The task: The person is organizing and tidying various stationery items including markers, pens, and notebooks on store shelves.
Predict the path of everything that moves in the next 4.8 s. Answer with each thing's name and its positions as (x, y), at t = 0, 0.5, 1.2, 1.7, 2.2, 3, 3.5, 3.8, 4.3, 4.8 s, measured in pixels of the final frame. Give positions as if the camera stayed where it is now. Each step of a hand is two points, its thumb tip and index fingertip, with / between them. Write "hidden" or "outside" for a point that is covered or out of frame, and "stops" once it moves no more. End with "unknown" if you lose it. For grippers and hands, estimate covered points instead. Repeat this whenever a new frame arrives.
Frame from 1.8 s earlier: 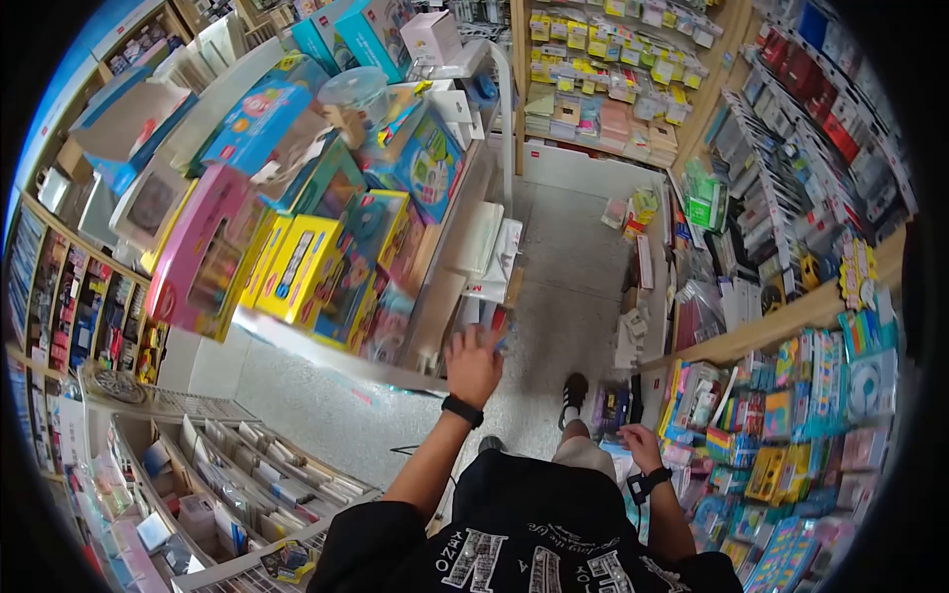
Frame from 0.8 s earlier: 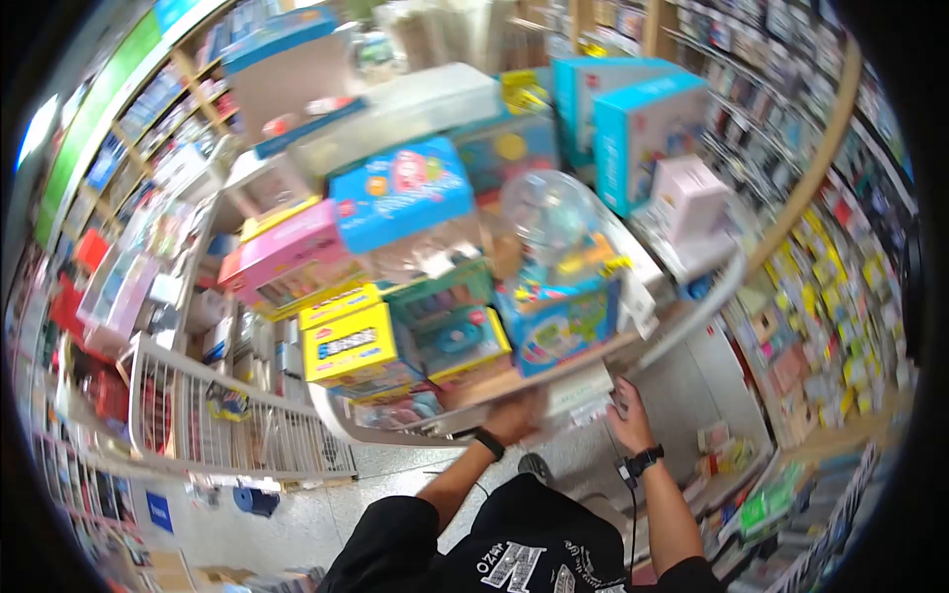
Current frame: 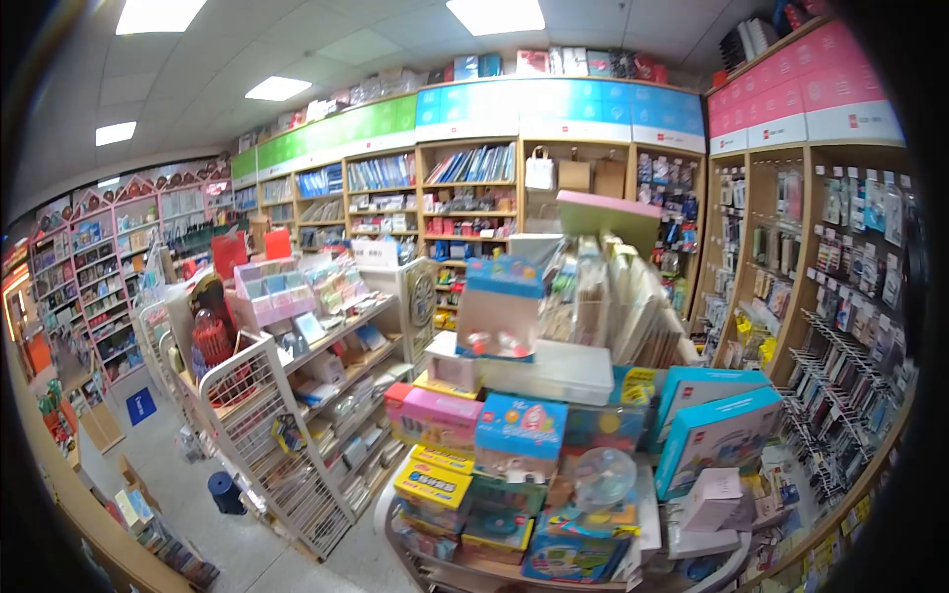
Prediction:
left hand: outside outside/(504, 589) (462, 586)/(463, 571) (511, 581)/(515, 566) (522, 576)/(505, 552) outside/(479, 582) (479, 585)/(467, 570) (487, 569)/(480, 561) (463, 570)/(458, 558) outside/(486, 580)
right hand: outside outside/(570, 588) outside outside/(613, 582) outside/(597, 580) outside outside/(569, 592) outside/(572, 589) outside/(556, 592) outside

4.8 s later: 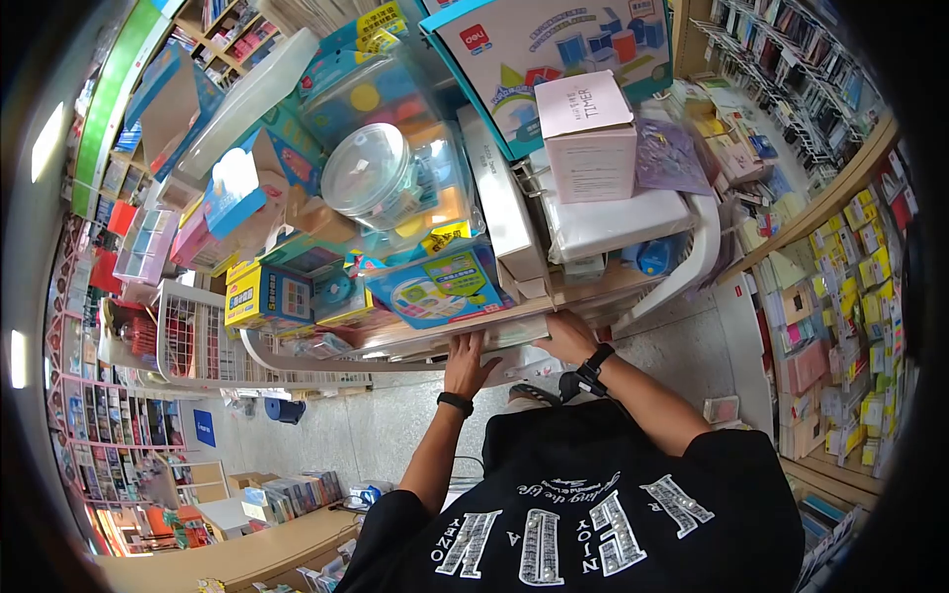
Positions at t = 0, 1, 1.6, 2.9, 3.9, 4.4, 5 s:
pale plastic-wrapped paper pack: (516, 332) (514, 334) (474, 337) (513, 321) (485, 328) (502, 313) (502, 313)
left hand: (499, 358)/(482, 326) (517, 355)/(493, 324) (564, 311)/(553, 299) (493, 355)/(476, 317) (453, 377)/(444, 330) (523, 390)/(514, 385) (474, 409)/(466, 405)
right hand: (533, 344)/(543, 324) (542, 346)/(544, 324) (581, 344)/(587, 322) (540, 335)/(542, 331) (488, 356)/(499, 350) (578, 374)/(578, 367) (626, 390)/(625, 384)

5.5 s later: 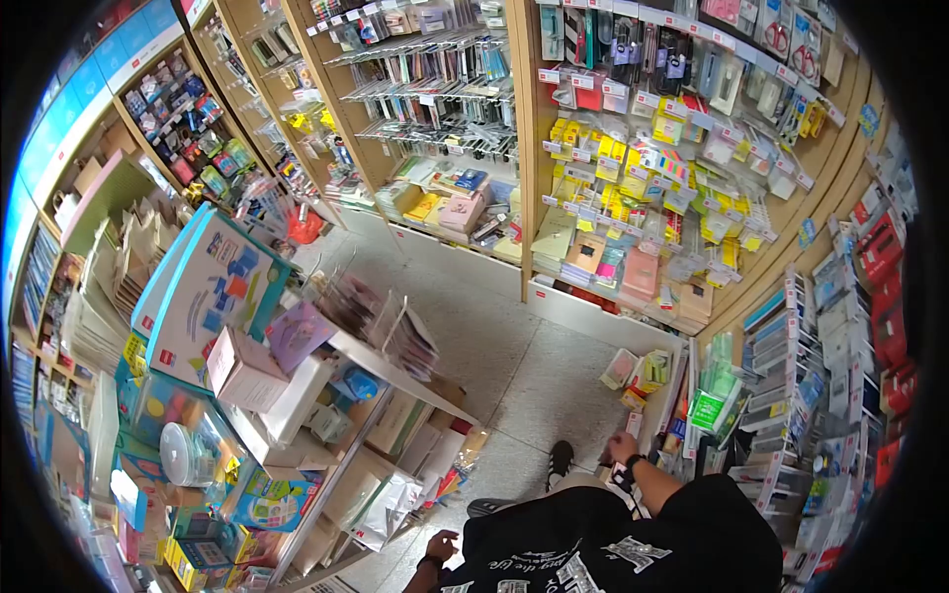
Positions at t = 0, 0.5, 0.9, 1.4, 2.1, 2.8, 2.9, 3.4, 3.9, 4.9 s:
left hand: (459, 542)/(457, 533) (482, 471)/(495, 461) (509, 398)/(516, 395) (562, 217)/(563, 201) (581, 140)/(571, 110) (591, 142)/(593, 109) (593, 142)/(595, 111) (620, 162)/(614, 140) (628, 144)/(619, 112) (661, 178)/(678, 158)
right hand: (609, 441)/(609, 442) (638, 436)/(634, 438) (649, 428)/(646, 427) (646, 284)/(644, 281) (611, 172)/(608, 160) (627, 156)/(633, 148) (634, 162)/(640, 154) (656, 183)/(655, 171) (646, 157)/(662, 138) (670, 171)/(687, 144)

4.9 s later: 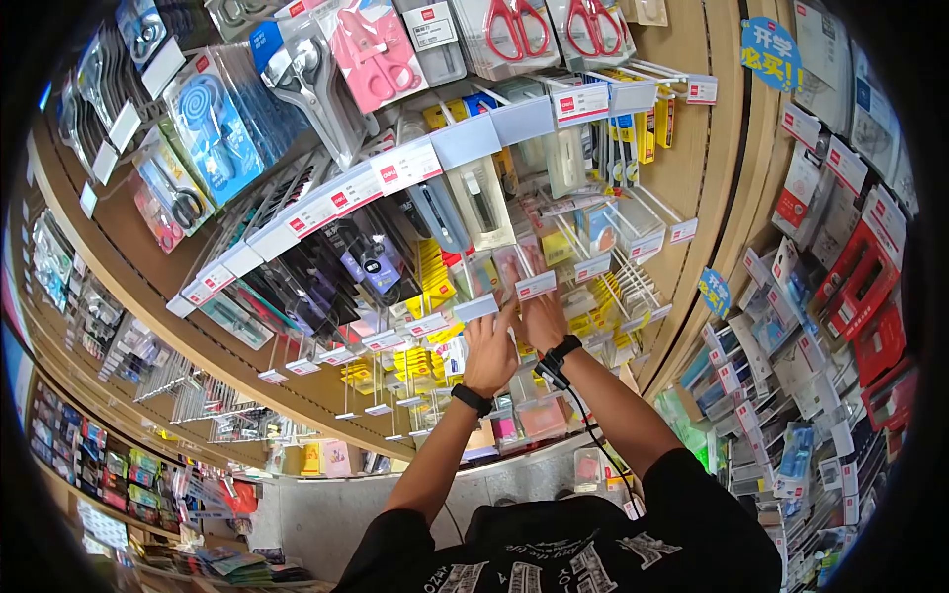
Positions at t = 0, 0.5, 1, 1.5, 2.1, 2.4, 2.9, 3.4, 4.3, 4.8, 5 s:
left hand: (506, 340)/(511, 301) (498, 362)/(500, 323) (486, 381)/(488, 349) (449, 417)/(447, 388) (474, 420)/(473, 392) (475, 448)/(468, 427) (460, 476)/(462, 450) (405, 478)/(398, 465) (328, 568)/(320, 570) (313, 583)/(313, 588) (296, 572)/(296, 575)
right hand: (512, 306)/(511, 261) (563, 316)/(578, 277) (556, 271)/(566, 262) (607, 303)/(631, 275) (609, 299)/(628, 266) (577, 357)/(577, 337) (517, 404)/(511, 401) (426, 453)/(417, 450) (336, 499)/(333, 503) (305, 507)/(305, 511) (292, 506)/(292, 509)

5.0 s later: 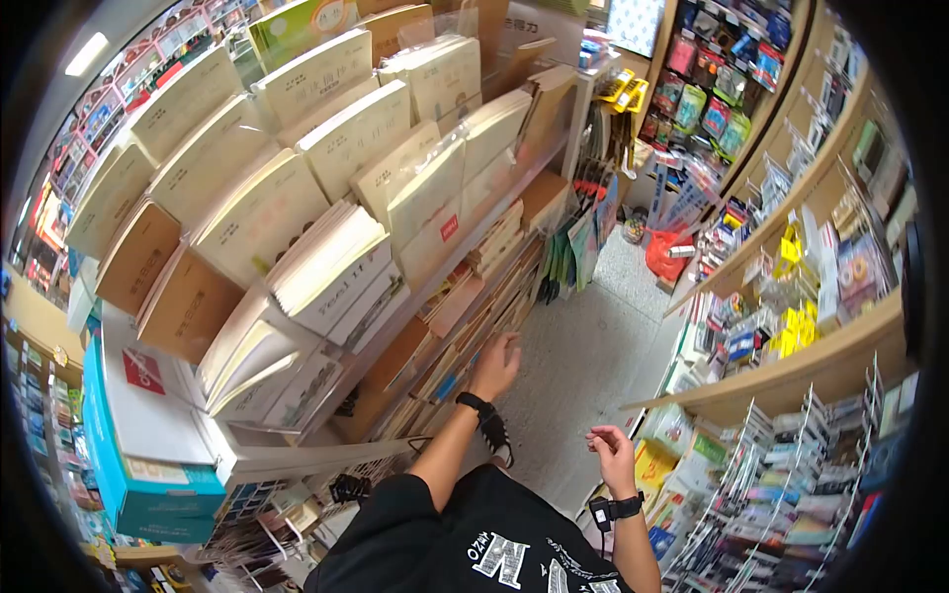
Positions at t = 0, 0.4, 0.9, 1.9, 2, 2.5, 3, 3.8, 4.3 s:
left hand: (516, 348)/(514, 336) (553, 307)/(559, 291) (379, 409)/(326, 420) (401, 390)/(356, 379) (411, 405)/(377, 396) (429, 408)/(413, 402) (409, 380)/(390, 370) (461, 297)/(435, 280) (446, 260)/(426, 263)
right hand: (594, 437)/(591, 430) (615, 348)/(609, 344) (552, 297)/(545, 296) (436, 305)/(375, 282) (405, 292)/(348, 268) (356, 251)/(325, 237) (509, 298)/(479, 289) (628, 323)/(621, 300) (619, 276)/(611, 260)

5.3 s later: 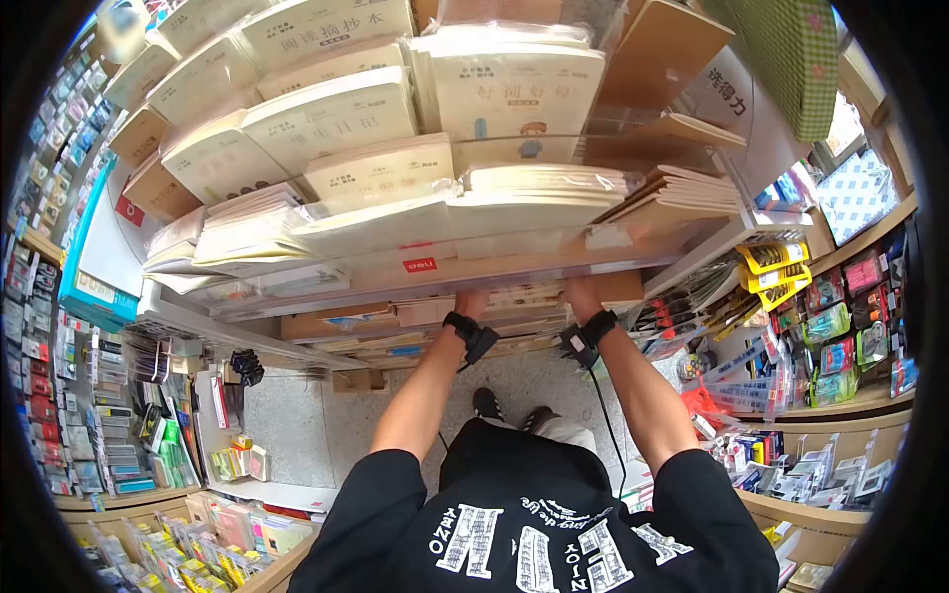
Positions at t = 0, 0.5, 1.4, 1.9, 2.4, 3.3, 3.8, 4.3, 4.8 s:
stack of blue and orange cartoon math notebooks: (526, 299) (530, 312) (533, 346) (562, 379) (600, 401) (554, 368) (522, 314) (507, 299) (517, 300)
left hand: (491, 280)/(490, 272) (487, 311)/(477, 294) (502, 346)/(496, 342) (534, 405)/(526, 388) (559, 441)/(551, 403) (525, 366)/(507, 350) (492, 288)/(478, 273) (467, 299)/(457, 288) (473, 304)/(461, 288)
right hand: (564, 266)/(563, 257) (583, 300)/(572, 299) (553, 358)/(559, 348) (583, 407)/(588, 369) (596, 433)/(613, 381) (574, 354)/(565, 337) (549, 312)/(550, 289) (533, 274)/(532, 260) (545, 281)/(547, 257)

